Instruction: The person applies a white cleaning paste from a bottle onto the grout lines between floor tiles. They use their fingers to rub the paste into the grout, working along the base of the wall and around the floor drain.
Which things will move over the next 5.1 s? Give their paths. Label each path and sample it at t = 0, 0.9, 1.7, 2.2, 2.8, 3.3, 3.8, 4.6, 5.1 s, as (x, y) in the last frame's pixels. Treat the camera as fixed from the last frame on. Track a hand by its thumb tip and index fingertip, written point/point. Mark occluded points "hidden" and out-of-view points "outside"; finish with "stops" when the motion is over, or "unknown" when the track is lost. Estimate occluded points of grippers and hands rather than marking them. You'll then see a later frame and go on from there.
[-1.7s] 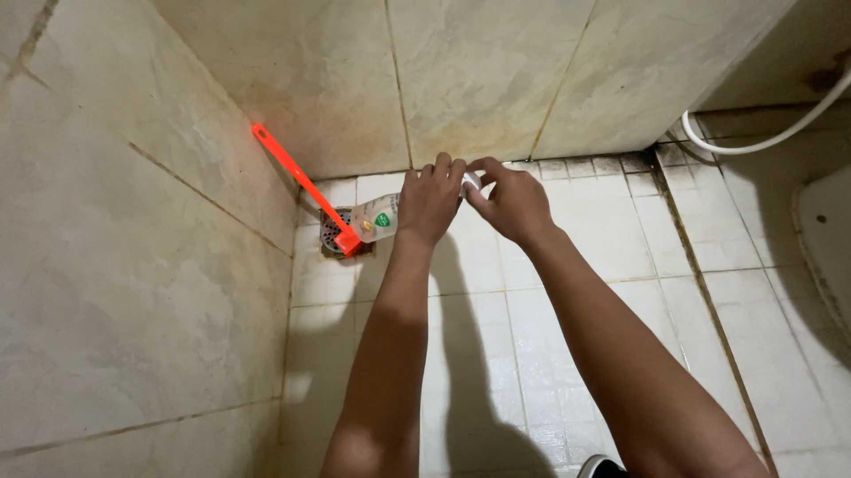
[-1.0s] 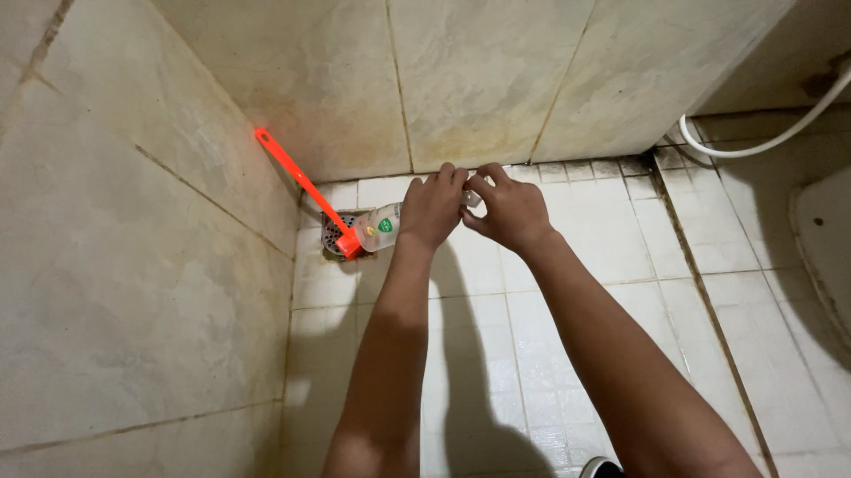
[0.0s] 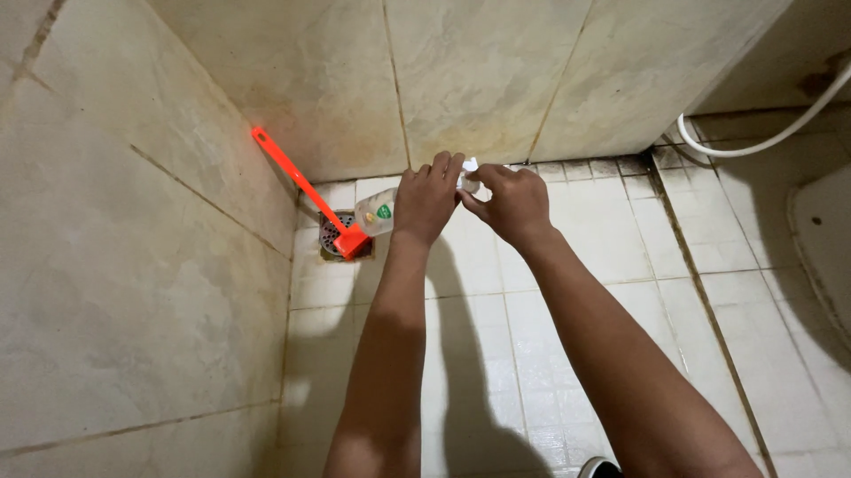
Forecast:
clear spray bottle with white trigger: (407, 204) (375, 226) (339, 226) (338, 229) (338, 230) (338, 234) (338, 233) (355, 229) (418, 212)
left hand: (456, 192)/(457, 157) (425, 207)/(415, 189) (379, 193)/(373, 186) (376, 201)/(374, 192) (383, 208)/(375, 192) (382, 208)/(375, 199) (382, 210)/(372, 198) (401, 204)/(392, 189) (456, 184)/(442, 163)
right hand: (460, 192)/(472, 180) (463, 203)/(470, 187) (419, 205)/(419, 189) (413, 203)/(411, 189) (416, 203)/(412, 191) (418, 204)/(415, 191) (427, 207)/(424, 194) (438, 207)/(437, 194) (437, 219)/(453, 195)

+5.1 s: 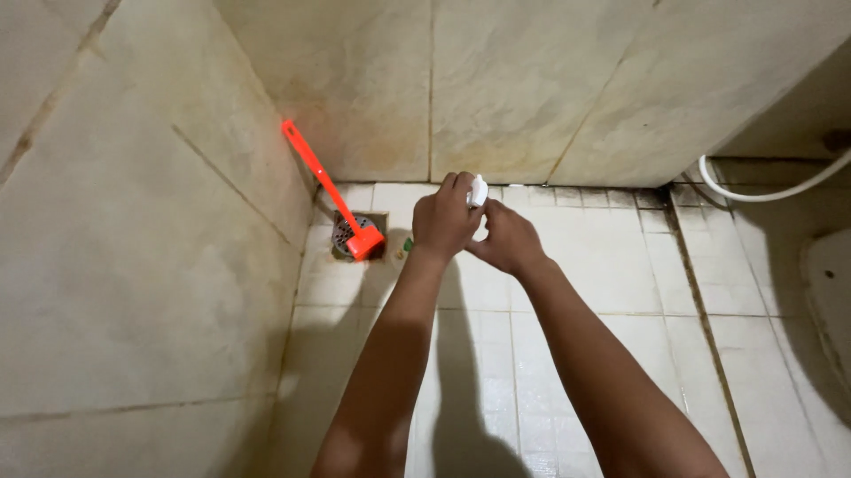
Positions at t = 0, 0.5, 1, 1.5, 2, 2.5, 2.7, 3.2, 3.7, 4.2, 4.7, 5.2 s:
clear spray bottle with white trigger: (441, 228) (511, 231) (566, 238) (597, 253) (618, 254) (673, 261) (687, 262) (687, 262) (669, 267) (658, 263) (670, 270) (694, 271)
left hand: (483, 204)/(471, 182) (537, 190)/(529, 176) (557, 203)/(542, 179) (561, 229)/(554, 200) (568, 232)/(561, 201) (621, 231)/(618, 201) (633, 233)/(630, 202) (650, 240)/(652, 205) (628, 238)/(628, 203) (610, 240)/(608, 207) (629, 243)/(624, 212) (631, 241)/(637, 210)
right hand: (460, 237)/(477, 214) (501, 218)/(514, 189) (537, 226)/(565, 189) (559, 237)/(578, 219) (576, 236)/(597, 214) (630, 236)/(650, 209) (637, 240)/(662, 219) (636, 245)/(662, 223) (623, 249)/(648, 212) (598, 246)/(620, 221) (616, 251)/(634, 234) (642, 250)/(669, 225)

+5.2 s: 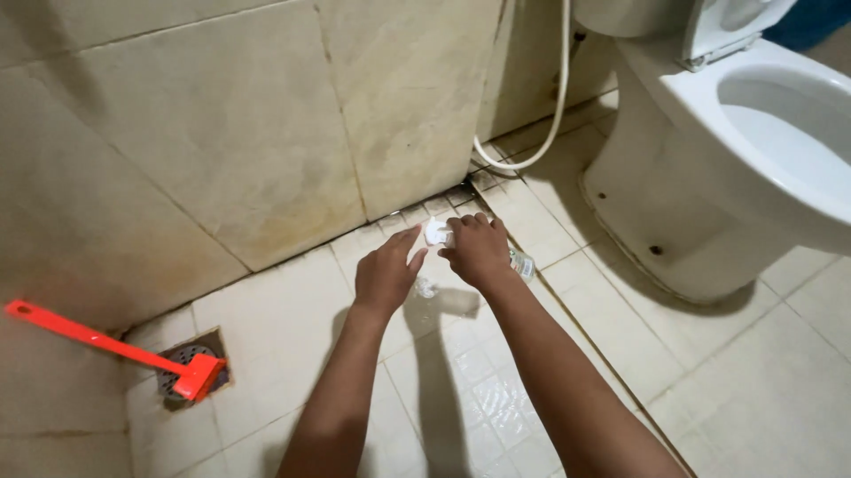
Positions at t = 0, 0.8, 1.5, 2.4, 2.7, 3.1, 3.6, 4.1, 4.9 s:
clear spray bottle with white trigger: (483, 251) (461, 257) (342, 300) (365, 300) (418, 281) (434, 254) (355, 243) (334, 230) (329, 376)
left hand: (425, 251)/(418, 225) (399, 267)/(391, 242) (290, 331)/(268, 308) (322, 311)/(303, 284) (369, 275)/(355, 253) (390, 241)/(381, 232) (311, 248)/(300, 240) (318, 241)/(304, 226) (300, 433)/(281, 432)
right hand: (442, 252)/(451, 225) (420, 268)/(430, 245) (307, 319)/(301, 290) (335, 305)/(329, 286) (378, 285)/(379, 263) (398, 253)/(401, 230) (328, 263)/(317, 236) (317, 246)/(303, 231) (317, 422)/(279, 417)

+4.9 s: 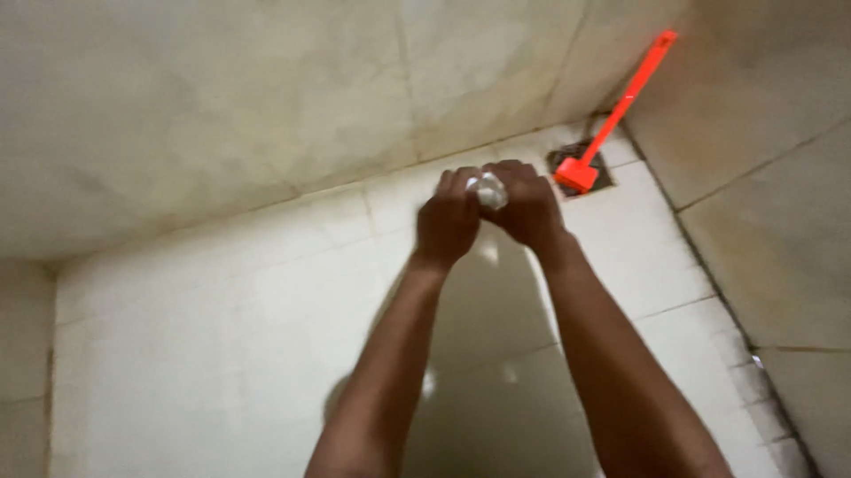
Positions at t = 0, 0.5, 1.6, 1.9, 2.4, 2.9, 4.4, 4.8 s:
clear spray bottle with white trigger: (516, 208) (417, 209) (447, 190) (460, 197) (469, 191) (489, 186) stops
left hand: (473, 184)/(476, 170) (364, 180)/(371, 164) (408, 184)/(396, 141) (417, 190)/(408, 145) (423, 187)/(418, 145) (439, 182)/(434, 142) stops
right hand: (479, 199)/(487, 168) (386, 203)/(387, 166) (410, 190)/(420, 148) (421, 194)/(432, 151) (420, 190)/(435, 146) (443, 185)/(458, 148) stops

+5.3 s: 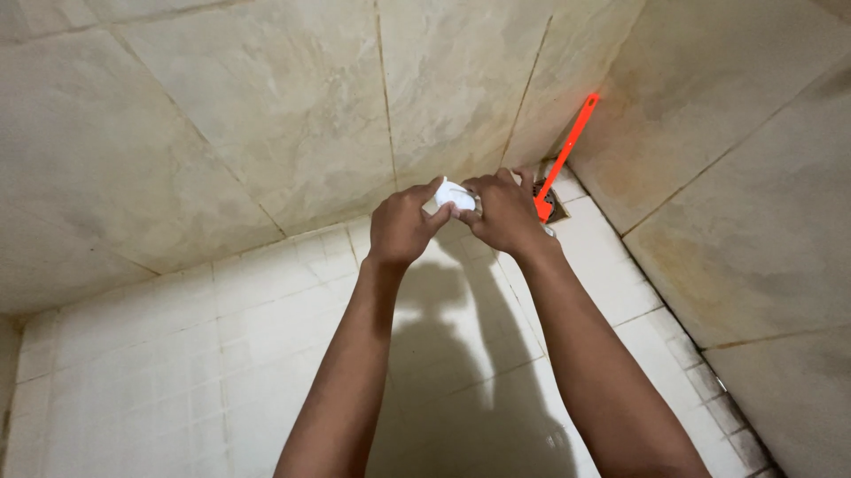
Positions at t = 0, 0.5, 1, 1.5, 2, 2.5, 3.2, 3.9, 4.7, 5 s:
clear spray bottle with white trigger: (496, 214) (494, 218) (507, 201) (534, 188) (493, 193) (417, 198) (379, 202) (377, 192) (386, 226) (402, 234)
left hand: (455, 208)/(443, 179) (457, 215)/(444, 187) (462, 196)/(452, 161) (492, 184)/(480, 148) (449, 197)/(436, 161) (367, 205)/(349, 176) (330, 212)/(311, 184) (335, 213)/(308, 185) (340, 235)/(318, 212) (335, 234)/(318, 213)
right hand: (457, 216)/(467, 189) (455, 221)/(466, 198) (462, 203)/(473, 169) (493, 188)/(498, 157) (448, 203)/(455, 168) (374, 207)/(375, 171) (340, 212)/(339, 177) (345, 207)/(335, 171) (350, 237)/(348, 214) (369, 246)/(365, 222)

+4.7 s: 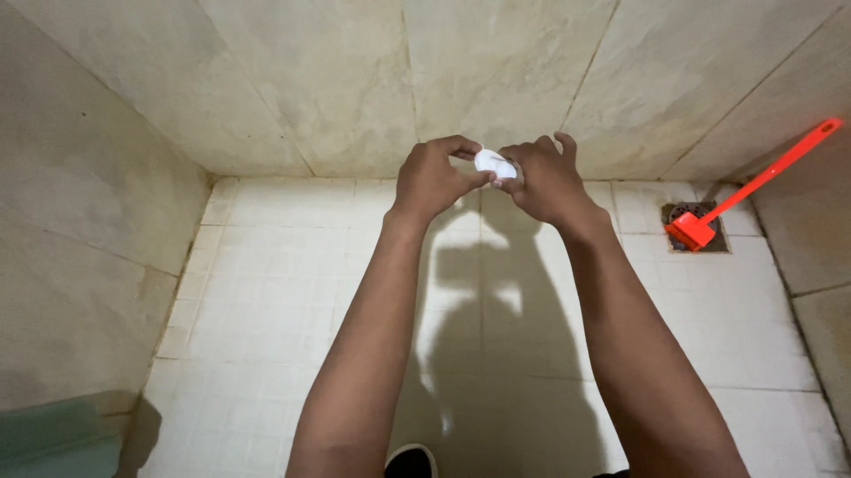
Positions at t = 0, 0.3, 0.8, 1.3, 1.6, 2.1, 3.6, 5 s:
clear spray bottle with white trigger: (535, 185) (543, 200) (555, 203) (569, 201) (551, 193) (540, 185) (545, 175) (612, 184)
left hand: (492, 179)/(478, 152) (486, 177)/(476, 153) (493, 185)/(489, 160) (512, 198)/(508, 174) (495, 194)/(491, 172) (485, 181)/(477, 159) (511, 164)/(499, 137) (611, 148)/(613, 116)
right hand: (494, 186)/(499, 165) (507, 201)/(510, 178) (521, 207)/(527, 179) (530, 202)/(538, 172) (514, 200)/(522, 167) (503, 191)/(506, 164) (513, 179)/(515, 145) (606, 147)/(640, 104)

